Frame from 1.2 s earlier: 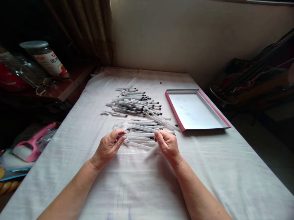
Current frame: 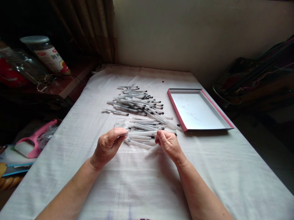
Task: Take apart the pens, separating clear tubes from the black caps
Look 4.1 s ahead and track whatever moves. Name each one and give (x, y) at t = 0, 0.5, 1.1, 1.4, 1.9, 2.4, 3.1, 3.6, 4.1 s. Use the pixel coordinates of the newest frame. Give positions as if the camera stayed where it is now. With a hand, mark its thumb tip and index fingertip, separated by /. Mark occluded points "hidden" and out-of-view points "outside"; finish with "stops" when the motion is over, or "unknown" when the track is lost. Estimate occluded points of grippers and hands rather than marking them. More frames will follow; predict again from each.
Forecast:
clear pen with black end: (116, 112) (116, 112) (116, 112) (116, 112) (134, 122) (139, 135) (139, 135) (140, 132) (140, 132)
left hand: (125, 136)/(127, 134) (118, 130)/(119, 134) (119, 127)/(120, 124) (111, 114)/(113, 110) (119, 124)/(120, 121) (127, 136)/(128, 133) (127, 139)/(130, 135) (128, 139)/(127, 133) (127, 138)/(126, 132)
right hand: (158, 130)/(157, 144) (172, 129)/(167, 138) (164, 129)/(161, 127) (165, 131)/(160, 127) (158, 131)/(155, 129) (150, 136)/(148, 137) (152, 136)/(149, 132) (157, 130)/(155, 131) (157, 129)/(156, 131)

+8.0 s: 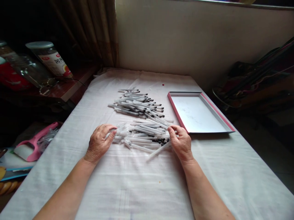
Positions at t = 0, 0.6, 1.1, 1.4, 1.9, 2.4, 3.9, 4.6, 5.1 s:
clear pen with black end: hidden hidden hidden hidden (136, 108) (144, 130) (139, 135) stops
left hand: (116, 131)/(117, 130) (118, 122)/(120, 120) (127, 109)/(130, 106) (128, 109)/(130, 107) (128, 110)/(129, 108) (132, 133)/(133, 130) (128, 140)/(127, 139) (127, 138)/(126, 133) (125, 137)/(127, 135)
right hand: (168, 128)/(167, 129) (163, 130)/(161, 128) (163, 132)/(157, 129) (160, 133)/(154, 131) (160, 128)/(157, 125) (160, 120)/(157, 116) (156, 133)/(153, 133) stops

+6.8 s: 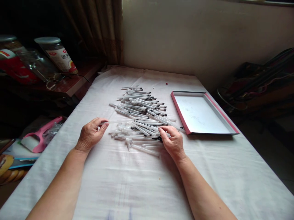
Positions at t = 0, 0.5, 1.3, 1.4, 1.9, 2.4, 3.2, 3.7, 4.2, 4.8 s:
clear pen with black end: (120, 122) (113, 112) (143, 135) (143, 135) hidden hidden hidden hidden hidden hidden
clear pen with black end: hidden hidden hidden hidden hidden hidden hidden (127, 116) (119, 122) (133, 124)
left hand: (107, 123)/(107, 122) (102, 119)/(102, 121) (131, 137)/(131, 136) (128, 135)/(125, 141) (119, 126)/(119, 125) (121, 128)/(123, 125) (121, 128)/(123, 126) (120, 127)/(122, 126) (114, 123)/(112, 115) (122, 129)/(122, 126)
right hand: (161, 129)/(159, 130) (154, 132)/(153, 135) (156, 131)/(159, 142) (160, 130)/(161, 139) (158, 130)/(157, 132) (160, 127)/(157, 128) (164, 121)/(159, 121) (134, 118)/(135, 119) (130, 122)/(129, 123) (144, 117)/(146, 124)

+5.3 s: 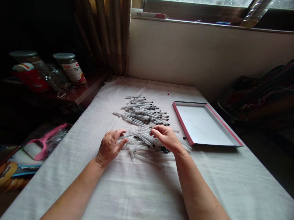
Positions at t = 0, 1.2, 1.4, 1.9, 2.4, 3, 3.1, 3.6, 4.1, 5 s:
left hand: (127, 138)/(126, 134) (127, 138)/(127, 132) (126, 138)/(126, 136) (127, 140)/(127, 137) (124, 138)/(125, 135) (121, 135)/(121, 132) (124, 137)/(124, 134) (119, 135)/(117, 144) (119, 133)/(121, 131) (118, 133)/(121, 133)
right hand: (151, 130)/(150, 134) (153, 131)/(153, 133) (155, 130)/(154, 131) (165, 139)/(162, 137) (160, 133)/(159, 136) (168, 135)/(171, 140) (161, 134)/(165, 143) (163, 127)/(161, 133) (153, 136)/(151, 139) (151, 129)/(152, 130)

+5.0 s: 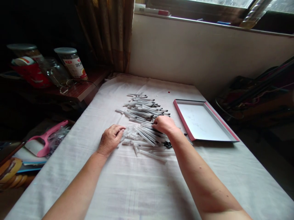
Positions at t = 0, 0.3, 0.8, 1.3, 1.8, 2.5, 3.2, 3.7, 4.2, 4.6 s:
clear pen with black end: (142, 122) (139, 123) (141, 128) (140, 126) (140, 126) (137, 126) (130, 121) (136, 129) (127, 128) (127, 128)
ink refill with black cap: hidden hidden hidden hidden hidden hidden hidden (144, 127) (149, 128) (151, 135)
left hand: (122, 130)/(125, 129) (122, 129)/(124, 124) (130, 134)/(128, 128) (127, 131)/(127, 128) (126, 130)/(124, 128) (124, 129)/(122, 127) (116, 125)/(115, 135) (122, 129)/(120, 140) (115, 126)/(113, 135) (114, 125)/(113, 133)
right hand: (154, 126)/(154, 127) (151, 124)/(151, 125) (155, 122)/(156, 127) (155, 122)/(154, 123) (154, 122)/(154, 126) (152, 125)/(151, 127) (147, 133)/(146, 133) (150, 127)/(148, 128) (158, 128)/(157, 131) (161, 137)/(164, 143)

